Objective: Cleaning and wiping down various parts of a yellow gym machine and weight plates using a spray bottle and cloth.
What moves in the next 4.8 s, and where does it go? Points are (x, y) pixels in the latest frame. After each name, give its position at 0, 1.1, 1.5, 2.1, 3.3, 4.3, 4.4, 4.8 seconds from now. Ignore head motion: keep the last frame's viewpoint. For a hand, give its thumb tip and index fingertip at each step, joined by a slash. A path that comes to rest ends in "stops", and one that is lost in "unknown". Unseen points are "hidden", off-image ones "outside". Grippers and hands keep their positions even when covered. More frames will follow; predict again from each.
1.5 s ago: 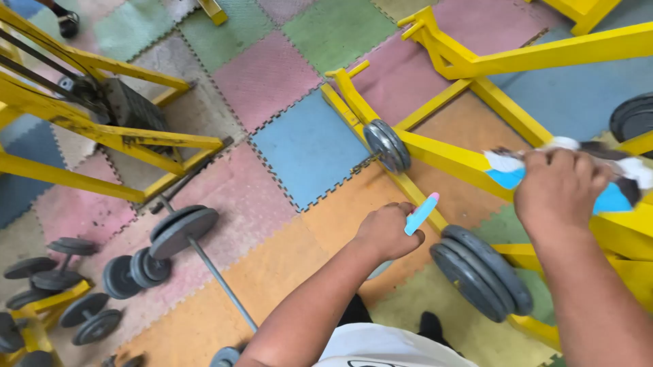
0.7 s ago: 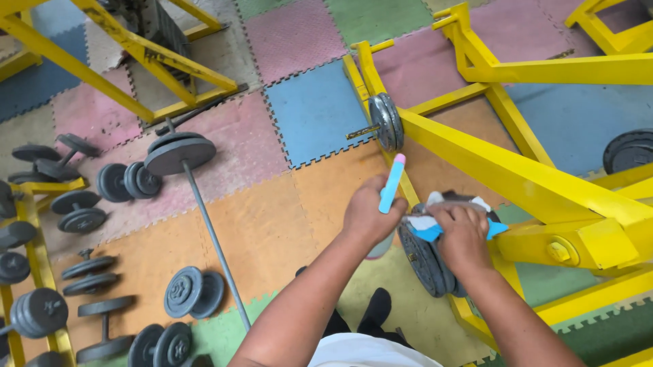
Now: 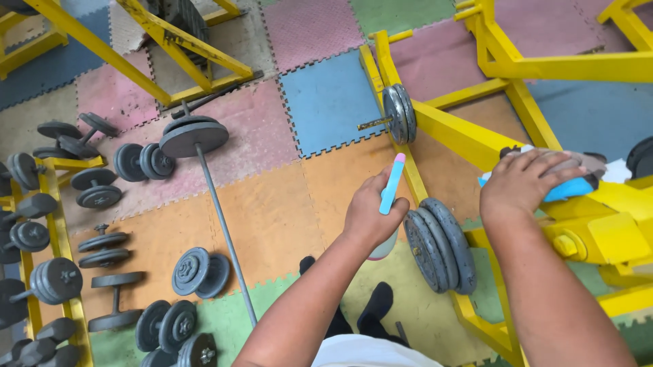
spray bottle with blue trigger and pink nozzle: (387, 208) (390, 151) (468, 201) (537, 242) (551, 274) (525, 269) (515, 266) (466, 258)
multicolored patchwork cleaning cloth: (556, 173) (584, 264) outside outside outside (651, 242) (649, 257) (635, 260)
left hand: (401, 202)/(394, 162) (406, 141)/(402, 99) (493, 201)/(501, 157) (564, 241)/(573, 194) (581, 274)/(582, 230) (552, 272)/(551, 224) (538, 270)/(538, 225) (486, 264)/(487, 223)
right hand: (502, 177)/(526, 151) (609, 297)/(620, 257) (620, 282)/(614, 241) (633, 273)/(630, 246) (614, 229)/(623, 204) (606, 280)/(608, 256) (634, 291)/(639, 274) (561, 264)/(580, 220)

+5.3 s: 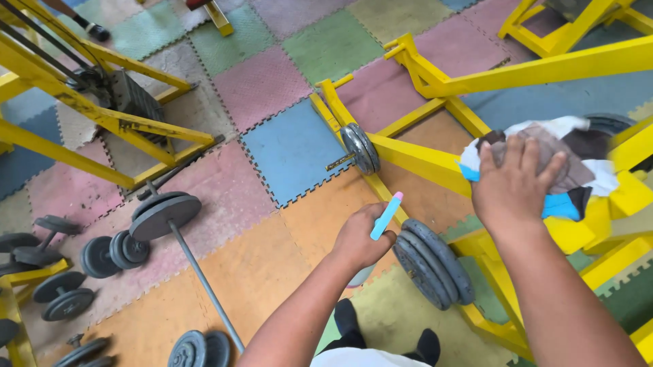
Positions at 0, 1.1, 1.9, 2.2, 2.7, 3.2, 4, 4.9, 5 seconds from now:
spray bottle with blue trigger and pink nozzle: (377, 234) (365, 151) (360, 130) (353, 119) (348, 113) (350, 114) (374, 110) (390, 99) (393, 97)
multicolored patchwork cleaning cloth: (543, 165) (457, 170) (427, 149) (409, 137) (401, 132) (392, 120) (408, 145) (434, 130) (435, 132)
left hand: (390, 235)/(390, 205) (371, 152)/(378, 135) (365, 131)/(364, 119) (356, 121)/(358, 111) (352, 113)/(354, 106) (355, 114)/(354, 108) (377, 111)/(379, 109) (395, 100)/(402, 95) (396, 98)/(407, 93)
right hand: (488, 172)/(490, 150) (421, 176)/(438, 163) (405, 149)/(413, 141) (390, 135)/(398, 129) (382, 136)/(388, 127) (375, 122)/(378, 117) (408, 139)/(413, 151) (401, 136)/(413, 123) (403, 144)/(408, 128)

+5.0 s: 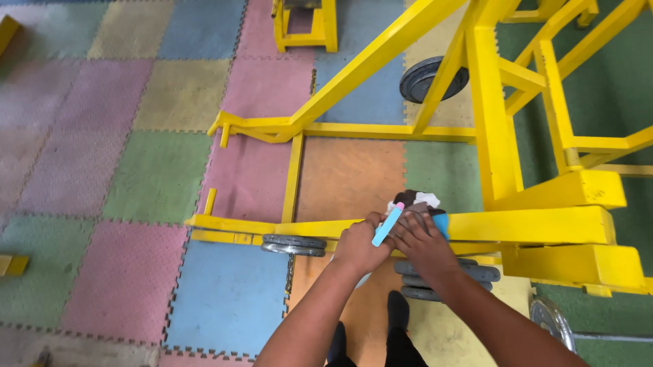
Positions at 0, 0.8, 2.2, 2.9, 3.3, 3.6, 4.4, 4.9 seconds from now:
spray bottle with blue trigger and pink nozzle: (380, 238) (387, 255) (379, 270) (392, 270) (383, 273) (369, 275) (421, 287) (512, 311)
multicolored patchwork cleaning cloth: (418, 211) (429, 244) (469, 242) (450, 270) (492, 235) (430, 243) (504, 265) (640, 328)
left hand: (390, 240)/(383, 220) (401, 251)/(396, 239) (386, 279)/(384, 259) (403, 280)/(401, 250) (395, 277)/(397, 244) (379, 280)/(380, 248) (432, 294)/(440, 266) (525, 320)/(534, 286)
right hand: (407, 248)/(393, 230) (421, 264)/(426, 245) (474, 256)/(473, 228) (458, 290)/(473, 270) (468, 235)/(503, 219) (418, 235)/(436, 223) (513, 305)/(513, 277) outside

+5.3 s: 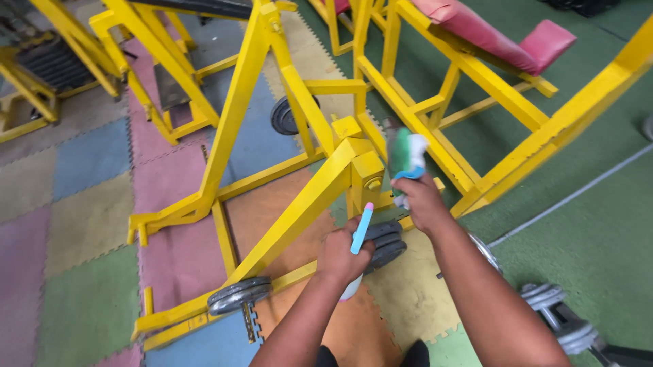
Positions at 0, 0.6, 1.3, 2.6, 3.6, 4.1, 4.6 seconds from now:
spray bottle with blue trigger and pink nozzle: (357, 247) (342, 255) (322, 245) (326, 244) (362, 245) (362, 274) (389, 259)
multicolored patchwork cleaning cloth: (406, 159) (373, 202) (362, 146) (388, 188) (423, 195) (413, 207) (430, 194)
left hand: (368, 243)/(361, 215) (352, 249)/(345, 222) (331, 239)/(327, 214) (341, 243)/(339, 217) (373, 238)/(363, 214) (369, 252)/(359, 247) (388, 233)/(378, 239)
right hand: (397, 180)/(397, 169) (380, 207)/(381, 188) (329, 177)/(335, 151) (409, 183)/(402, 171) (437, 195)/(436, 183) (420, 210)/(419, 197) (438, 194)/(434, 184)

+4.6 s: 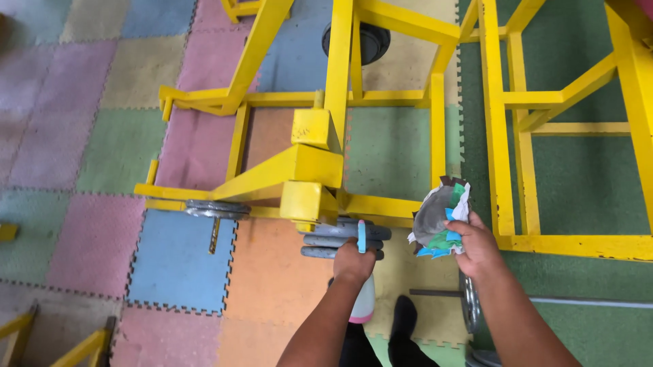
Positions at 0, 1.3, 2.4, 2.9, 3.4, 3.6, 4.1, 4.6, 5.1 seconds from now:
spray bottle with blue trigger and pink nozzle: (362, 273) (385, 274) (380, 280) (356, 276) (335, 279) (315, 280) (284, 296) (278, 299) (281, 311)
multicolored patchwork cleaning cloth: (441, 218) (419, 218) (415, 205) (411, 198) (410, 216) (390, 207) (309, 213) (370, 243) (399, 241)
left hand: (372, 247)/(362, 246) (394, 261)/(385, 243) (390, 265)/(384, 248) (365, 261)/(354, 246) (345, 263)/(335, 248) (324, 266)/(319, 251) (293, 285)/(292, 265) (287, 289)/(289, 274) (291, 299)/(290, 285)
right hand: (448, 223)/(450, 208) (403, 236)/(407, 209) (407, 205)/(399, 199) (413, 230)/(398, 204) (416, 201)/(416, 198) (371, 188)/(360, 185) (352, 186)/(333, 178) (375, 248)/(384, 231) (388, 259)/(399, 239)

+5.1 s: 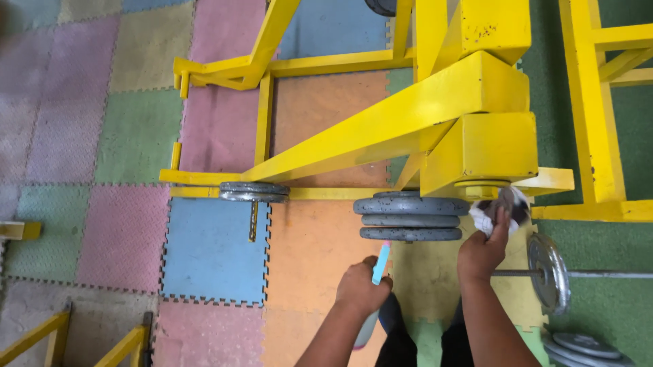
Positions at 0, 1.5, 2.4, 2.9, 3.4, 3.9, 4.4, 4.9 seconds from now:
spray bottle with blue trigger and pink nozzle: (373, 291) (483, 275) (576, 258) (546, 268) (514, 283) (503, 322) outside outside
multicolored patchwork cleaning cloth: (500, 211) (500, 192) (616, 209) (529, 203) (588, 217) (535, 197) outside (590, 122)
left hand: (387, 278)/(378, 262) (499, 268)/(484, 242) (593, 257)/(574, 244) (562, 255)/(540, 234) (529, 265)/(503, 243) (527, 305)/(495, 269) (522, 360)/(497, 305) (573, 363)/(528, 290)
right hand: (485, 232)/(500, 209) (492, 222)/(486, 192) (619, 232)/(633, 205) (523, 234)/(514, 215) (557, 232)/(576, 205) (523, 234)/(514, 200) outside (614, 156)/(586, 111)

